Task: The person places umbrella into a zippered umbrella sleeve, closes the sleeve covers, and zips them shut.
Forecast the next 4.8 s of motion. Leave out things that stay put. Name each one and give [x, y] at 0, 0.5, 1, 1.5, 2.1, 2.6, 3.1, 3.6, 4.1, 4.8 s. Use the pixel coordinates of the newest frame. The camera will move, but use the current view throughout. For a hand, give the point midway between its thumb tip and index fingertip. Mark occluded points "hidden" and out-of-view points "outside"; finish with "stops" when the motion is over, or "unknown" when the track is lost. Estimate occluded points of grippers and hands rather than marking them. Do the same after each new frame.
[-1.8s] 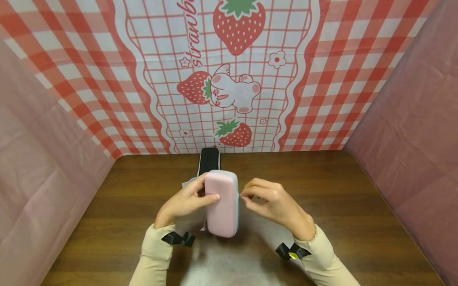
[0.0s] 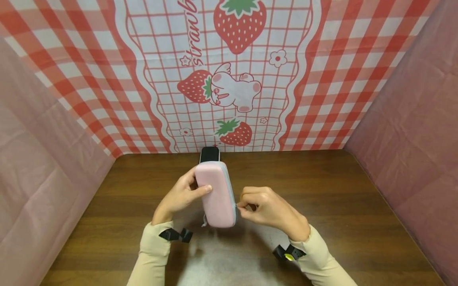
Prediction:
pink zippered umbrella case: [216, 195] [213, 190] [212, 187] [211, 184] [209, 178] [211, 175] [223, 182] [229, 188] [230, 195] [227, 201]
left hand: [216, 178] [212, 174] [209, 173] [208, 170] [203, 166] [205, 166] [215, 170] [224, 189] [237, 195] [234, 197]
right hand: [245, 209] [246, 211] [246, 213] [247, 212] [243, 206] [247, 190] [243, 195] [248, 187] [239, 192] [242, 186]

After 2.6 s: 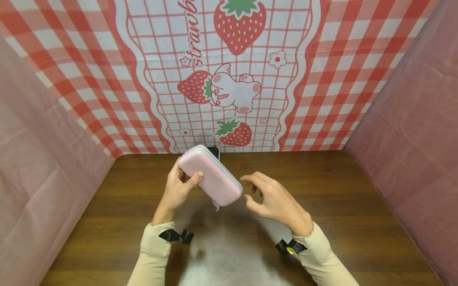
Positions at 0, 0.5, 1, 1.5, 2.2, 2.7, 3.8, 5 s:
pink zippered umbrella case: [211, 176] [222, 182] [229, 188] [230, 196] [226, 201] [225, 204] stops
left hand: [205, 166] [214, 171] [224, 190] [237, 195] [234, 197] [234, 199] [232, 199] [229, 200]

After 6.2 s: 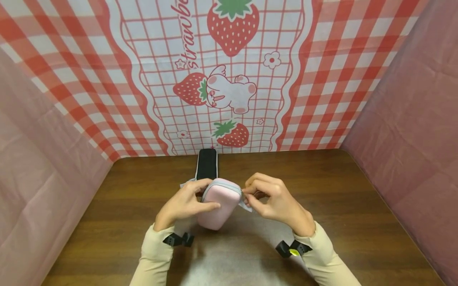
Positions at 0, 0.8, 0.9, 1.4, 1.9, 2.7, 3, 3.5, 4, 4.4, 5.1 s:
pink zippered umbrella case: [219, 204] [217, 202] [218, 202] [218, 205] [222, 211] [229, 222] [226, 225] [227, 225] [234, 222] [236, 219] [242, 216]
left hand: [225, 197] [221, 193] [222, 193] [227, 196] [236, 201] [232, 208] [216, 208] [216, 209] [225, 204] [229, 200] [236, 201]
right hand: [249, 195] [246, 199] [246, 199] [246, 195] [238, 195] [250, 217] [250, 227] [246, 233] [252, 233] stops

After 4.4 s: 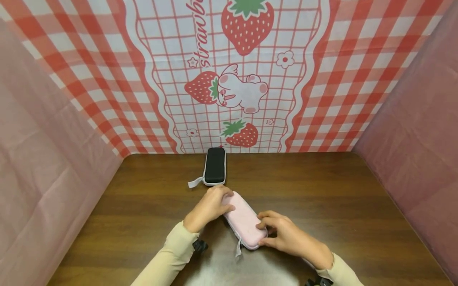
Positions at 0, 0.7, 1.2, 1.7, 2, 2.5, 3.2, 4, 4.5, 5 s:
pink zippered umbrella case: [244, 219] [250, 216] [247, 210] [244, 203] [244, 200] [244, 195] [243, 189] [243, 183] [243, 178] [243, 174]
left hand: [237, 200] [244, 201] [243, 201] [240, 192] [240, 189] [242, 185] [243, 177] [244, 170] [244, 166] [243, 163]
right hand: [261, 234] [263, 234] [257, 227] [253, 219] [252, 215] [251, 210] [250, 203] [250, 195] [250, 190] [250, 185]

